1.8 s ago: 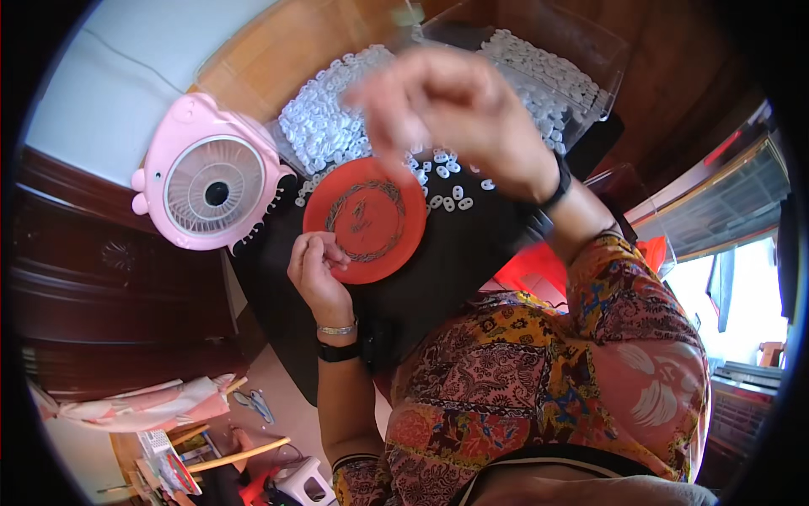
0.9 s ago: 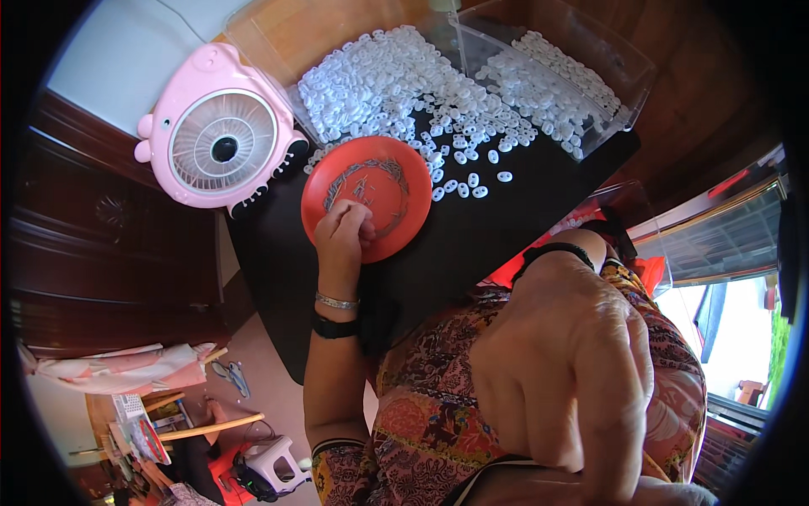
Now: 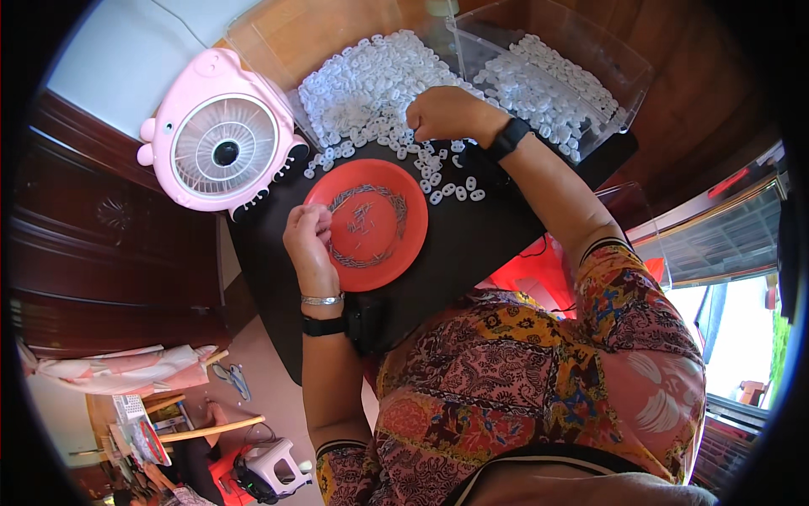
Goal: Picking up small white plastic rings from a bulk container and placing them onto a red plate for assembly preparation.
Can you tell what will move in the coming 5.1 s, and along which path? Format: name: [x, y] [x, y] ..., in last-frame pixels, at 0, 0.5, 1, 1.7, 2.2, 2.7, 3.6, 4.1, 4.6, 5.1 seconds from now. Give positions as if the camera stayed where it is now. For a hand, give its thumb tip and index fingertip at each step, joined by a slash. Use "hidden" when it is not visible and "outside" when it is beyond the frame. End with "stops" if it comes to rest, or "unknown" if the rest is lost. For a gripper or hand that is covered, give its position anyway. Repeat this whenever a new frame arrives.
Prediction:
red plate: [365, 225] [353, 226] [359, 226] [355, 205] stops
white oval plastic piece: hidden hidden hidden hidden [356, 191] [352, 199] [343, 203] [347, 206] [351, 206] [354, 206]
left hand: [311, 209]/[322, 209] [347, 207]/[355, 213] [411, 247]/[417, 212] [356, 212]/[362, 208] [358, 205]/[369, 209] [354, 205]/[362, 215] [341, 206]/[348, 218] [346, 209]/[352, 220] [352, 209]/[356, 219] [353, 208]/[361, 216]
right hand: [419, 138]/[418, 130] [427, 138]/[425, 133] [428, 137]/[428, 133] [425, 138]/[418, 138] [362, 189]/[358, 187] [362, 201]/[360, 199] [379, 196]/[377, 188] [358, 191]/[352, 193] [352, 191]/[357, 199] [352, 193]/[356, 198]

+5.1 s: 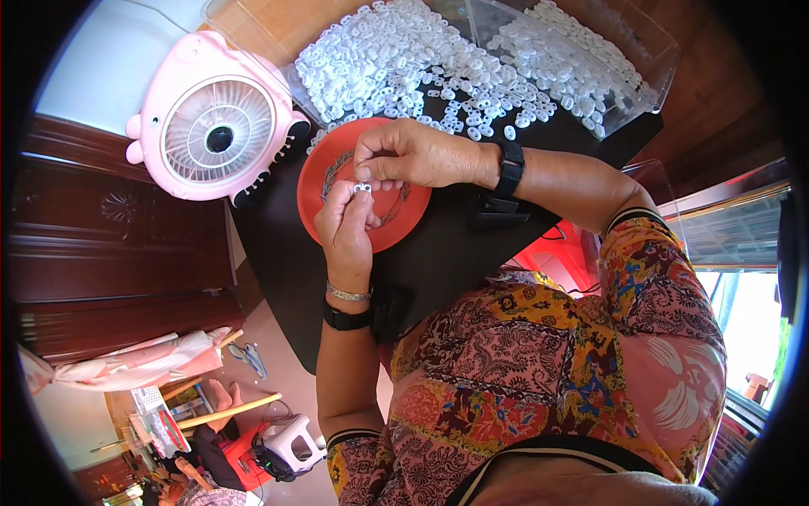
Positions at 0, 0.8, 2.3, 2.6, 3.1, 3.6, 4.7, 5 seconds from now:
white oval plastic piece: hidden hidden hidden hidden hidden [367, 184] [362, 169] [361, 170]
right hand: [359, 175]/[365, 180] [362, 180]/[370, 181] [421, 110]/[426, 104] [412, 117]/[417, 110] [379, 187]/[363, 182] [379, 196]/[365, 187] [365, 166]/[357, 165] [365, 167]/[357, 167]

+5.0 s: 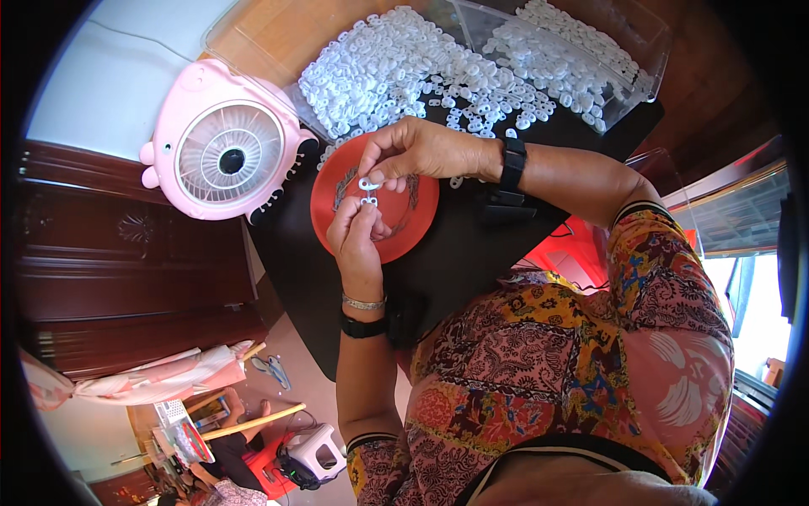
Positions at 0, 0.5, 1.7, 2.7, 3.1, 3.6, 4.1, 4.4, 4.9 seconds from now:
white oval plastic piece: [369, 183] [370, 189] [369, 196] [373, 205] [370, 205] [371, 209] hidden hidden hidden
left hand: [366, 204]/[374, 218] [368, 204]/[376, 216] [356, 199]/[375, 199] [354, 207]/[374, 209] [353, 211]/[370, 215] [352, 212]/[366, 221] [351, 213]/[369, 214] [353, 208]/[372, 212] [357, 207]/[376, 212]
right hand: [372, 181]/[365, 180] [374, 190]/[365, 185] [377, 214]/[361, 197] [378, 224]/[373, 206] [379, 229]/[369, 208] [382, 235]/[371, 210] outside [427, 76]/[423, 70] [436, 99]/[435, 96]

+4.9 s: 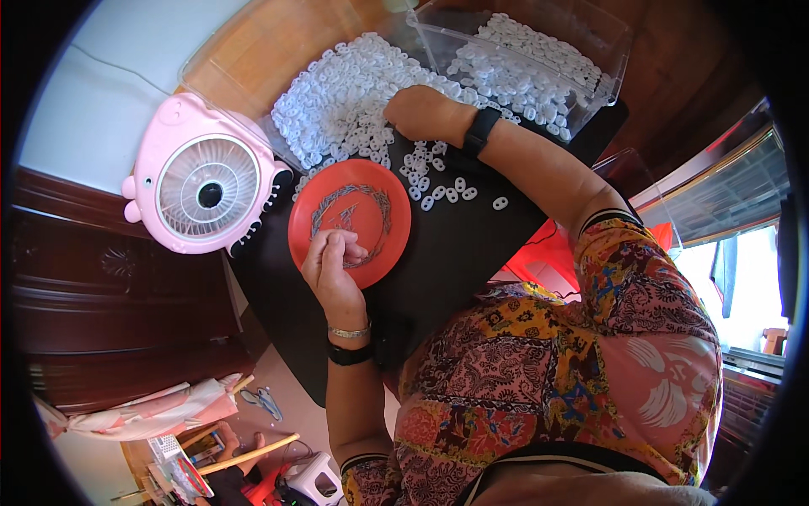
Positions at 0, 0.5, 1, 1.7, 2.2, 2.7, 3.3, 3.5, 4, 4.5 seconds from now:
white oval plastic piece: hidden [355, 203] [346, 237] [334, 237] [332, 234] [341, 232] [331, 234] [328, 235] [339, 241] [320, 240]
left hand: [332, 235]/[350, 238] [342, 230]/[362, 231] [338, 236]/[359, 232] [325, 240]/[334, 241] [324, 238]/[331, 238] [336, 235]/[343, 235] [339, 235]/[351, 232] [325, 236]/[336, 238] [330, 242]/[342, 243] [313, 243]/[324, 244]
right hand: [403, 122]/[402, 120] [354, 197]/[346, 193] [359, 235]/[350, 234] [504, 242]/[478, 235] [396, 149]/[381, 146] [357, 232]/[341, 222] [359, 244]/[340, 234] [355, 195]/[345, 188] [385, 214]/[379, 208] [377, 226]/[372, 220]

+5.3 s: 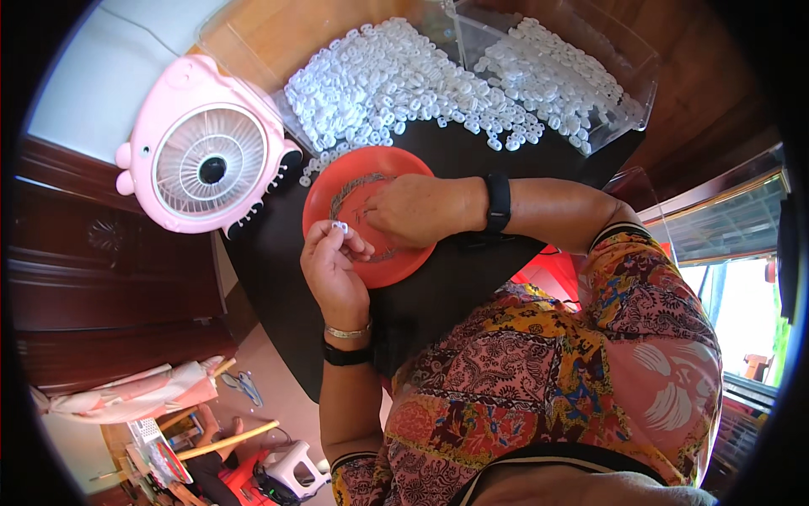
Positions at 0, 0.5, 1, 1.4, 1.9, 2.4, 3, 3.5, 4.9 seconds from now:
white oval plastic piece: [340, 228] [340, 223] [363, 223] [365, 226] [371, 229] [355, 224] [368, 223] [372, 226] [359, 225]
white oval plastic piece: hidden hidden hidden hidden hidden hidden [491, 133] [363, 210] [358, 214]
left hand: [333, 228]/[345, 231] [336, 225]/[348, 226] [356, 225]/[368, 230] [358, 227]/[369, 234] [368, 229]/[373, 242] [350, 224]/[359, 232] [364, 225]/[371, 234] [368, 227]/[383, 227] [354, 225]/[364, 235]
right hand: [391, 230]/[389, 221] [369, 212]/[361, 212] [362, 211]/[367, 214] [366, 215]/[371, 219] [371, 226]/[375, 221] [440, 127]/[441, 118] [490, 138]/[494, 134] [359, 201]/[349, 203] [369, 221]/[360, 214]

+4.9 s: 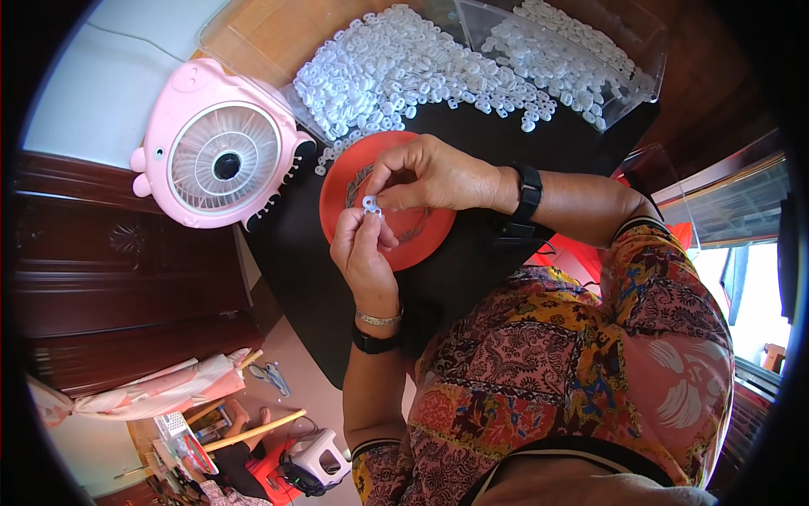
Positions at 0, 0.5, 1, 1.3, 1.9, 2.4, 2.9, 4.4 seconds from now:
left hand: [367, 213]/[378, 222] [367, 214]/[378, 216] [364, 210]/[379, 212] [363, 211]/[382, 209] [364, 210]/[387, 210] [361, 205]/[379, 201] [373, 201]/[390, 203] [375, 197]/[391, 201]
right hand: [382, 207]/[373, 201] [381, 215]/[372, 207] [389, 230]/[373, 210] [389, 227]/[379, 210] [387, 223]/[382, 212] outside [534, 113]/[537, 107] [439, 91]/[440, 90]

